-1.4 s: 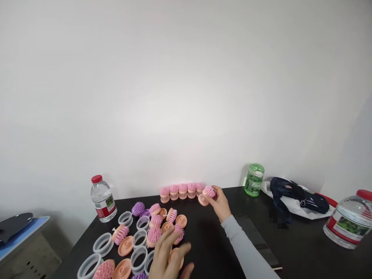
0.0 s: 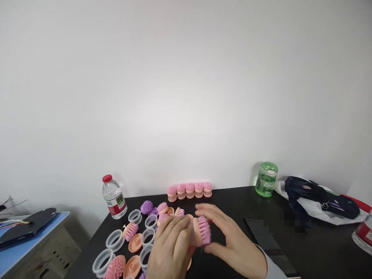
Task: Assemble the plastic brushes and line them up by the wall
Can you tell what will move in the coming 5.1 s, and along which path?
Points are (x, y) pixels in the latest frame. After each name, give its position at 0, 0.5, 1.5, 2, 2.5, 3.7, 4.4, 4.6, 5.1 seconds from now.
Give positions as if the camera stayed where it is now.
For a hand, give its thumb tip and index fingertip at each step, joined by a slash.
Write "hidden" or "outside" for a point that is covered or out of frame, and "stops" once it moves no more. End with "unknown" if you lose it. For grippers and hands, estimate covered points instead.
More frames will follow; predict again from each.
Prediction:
pink brush head: (203, 230) (203, 230) (214, 242) (208, 242) hidden (206, 237) (204, 238) (199, 237) (200, 233)
clear plastic brush body: (192, 232) (194, 232) (192, 237) (169, 217) (186, 229) outside outside outside outside
peach brush cap: hidden hidden (184, 240) (178, 221) (193, 228) outside (189, 275) stops
left hand: (188, 235)/(197, 228) (187, 235)/(197, 229) (183, 242)/(190, 219) (178, 220)/(173, 204) (193, 238)/(189, 217) outside outside/(188, 271) outside outside/(198, 264)
right hand: (199, 253)/(194, 213) (197, 252)/(194, 212) (213, 239)/(201, 235) (212, 264)/(204, 239) (194, 238)/(189, 221) outside outside/(203, 231) (201, 275)/(197, 228) (210, 201)/(210, 188)

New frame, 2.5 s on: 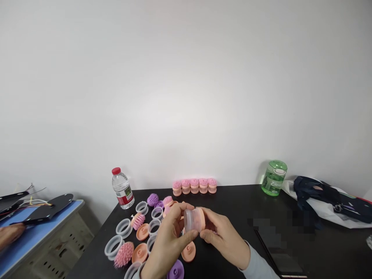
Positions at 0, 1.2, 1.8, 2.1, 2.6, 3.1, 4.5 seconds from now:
pink brush head: hidden (210, 231) (207, 232) (202, 231) (204, 225) stops
clear plastic brush body: (191, 221) outside outside (165, 271) stops
peach brush cap: (200, 219) outside (193, 262) stops
pink brush head: (212, 183) (212, 183) (212, 183) (212, 183) (212, 183) (218, 185) (212, 226)
clear plastic brush body: hidden hidden hidden hidden hidden (215, 189) (201, 227)
left hand: (198, 230)/(194, 210) outside outside/(192, 260) (199, 276)/(204, 274) outside/(201, 255) (197, 261)/(203, 247) (199, 228)/(204, 225)
right hand: (199, 230)/(193, 214) outside (208, 276)/(206, 225) (204, 266)/(200, 222) (214, 197)/(214, 184) (213, 185)/(216, 181) (205, 238)/(202, 220)

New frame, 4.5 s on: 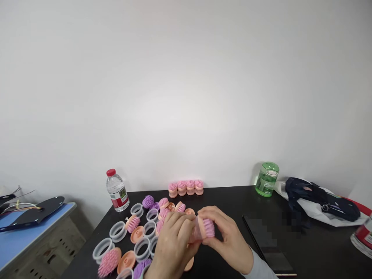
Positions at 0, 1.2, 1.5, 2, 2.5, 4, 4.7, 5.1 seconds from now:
pink brush head: (207, 227) (208, 225) (216, 220) (213, 244) (200, 262) stops
clear plastic brush body: (196, 229) (200, 226) (196, 227) (181, 216) (198, 227) (179, 265) stops
peach brush cap: hidden hidden hidden (190, 219) (206, 225) (208, 255) stops
pink brush head: (199, 184) (199, 184) (199, 184) (199, 184) (199, 184) (199, 184) (207, 199) (207, 227)
clear plastic brush body: hidden hidden hidden hidden hidden hidden (202, 204) (198, 235)
peach brush cap: (199, 191) (199, 191) (199, 191) (199, 191) (199, 191) (199, 191) (199, 208) hidden
left hand: (194, 230)/(199, 227) (191, 226)/(202, 228) (192, 229)/(197, 221) (187, 219)/(181, 205) (205, 239)/(196, 219) (164, 261)/(181, 244) unknown
right hand: (201, 239)/(198, 221) (203, 242)/(201, 211) (209, 234)/(208, 211) (216, 260)/(208, 236) (203, 230)/(196, 220) (212, 235)/(211, 225) (203, 197)/(205, 197) (205, 237)/(202, 228)

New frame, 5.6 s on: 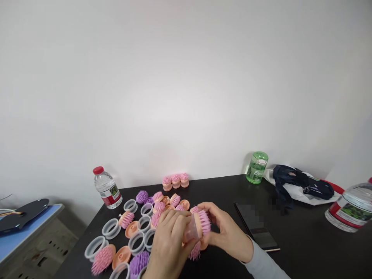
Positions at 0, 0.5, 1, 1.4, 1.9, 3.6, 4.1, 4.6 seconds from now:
pink brush head: (203, 222) (205, 223) (206, 224) (213, 231) (209, 220) (208, 224) stops
clear plastic brush body: (192, 228) (195, 227) (196, 226) (189, 238) (177, 218) (171, 277) hidden hidden
peach brush cap: hidden hidden hidden (179, 237) (187, 218) (186, 277) (186, 272) (185, 266)
pink brush head: (184, 177) (184, 177) (184, 177) (184, 177) (184, 177) (184, 177) (182, 177) (195, 202)
peach brush cap: (185, 184) (185, 184) (185, 184) (185, 184) (185, 184) (185, 184) (183, 185) (186, 215)
left hand: (195, 231)/(193, 224) (193, 229)/(197, 227) (194, 228)/(198, 227) (189, 243)/(187, 229) (187, 223)/(181, 201) (172, 269)/(183, 261) unknown
right hand: (198, 243)/(195, 212) (199, 240)/(195, 206) (200, 239)/(196, 216) (209, 234)/(204, 225) (211, 234)/(205, 213) outside/(187, 263) (179, 179)/(181, 174) (190, 204)/(193, 194)

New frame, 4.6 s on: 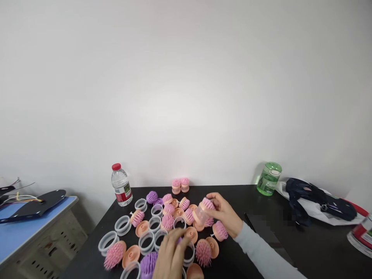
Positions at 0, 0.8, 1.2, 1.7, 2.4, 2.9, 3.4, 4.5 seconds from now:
pink brush head: (207, 206) (217, 226) (219, 227) (220, 227) (245, 237) (219, 264) (217, 261) (217, 261)
clear plastic brush body: (201, 214) (204, 232) (207, 229) (209, 229) (192, 236) (186, 219) (205, 234) outside
peach brush cap: (198, 219) (195, 235) hidden hidden (182, 236) (196, 222) (216, 235) outside
left hand: (201, 268)/(191, 237) (201, 243)/(204, 226) (203, 235)/(209, 231) (201, 234)/(211, 230) (193, 257)/(195, 218) (195, 225)/(191, 205) (217, 252)/(205, 222) outside
right hand: (203, 207)/(205, 198) (218, 248)/(207, 212) (213, 249)/(207, 210) (212, 242)/(207, 219) (237, 238)/(228, 235) (218, 265)/(214, 257) (213, 249)/(206, 226) outside

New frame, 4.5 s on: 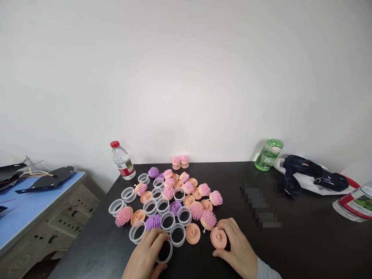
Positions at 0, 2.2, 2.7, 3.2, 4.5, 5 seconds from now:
peach brush cap: (219, 238) hidden hidden (213, 231) stops
pink brush head: (184, 159) (224, 214) (235, 201) (227, 196) (225, 204) (238, 206)
clear plastic brush body: hidden hidden hidden (201, 204) (204, 210) (201, 224)
peach brush cap: (185, 165) hidden hidden (193, 205) hidden (190, 221)
right hand: (220, 251)/(218, 237) (199, 242)/(201, 203) (208, 233)/(202, 192) (205, 221)/(205, 190) (210, 226)/(208, 201) (230, 222)/(223, 205)

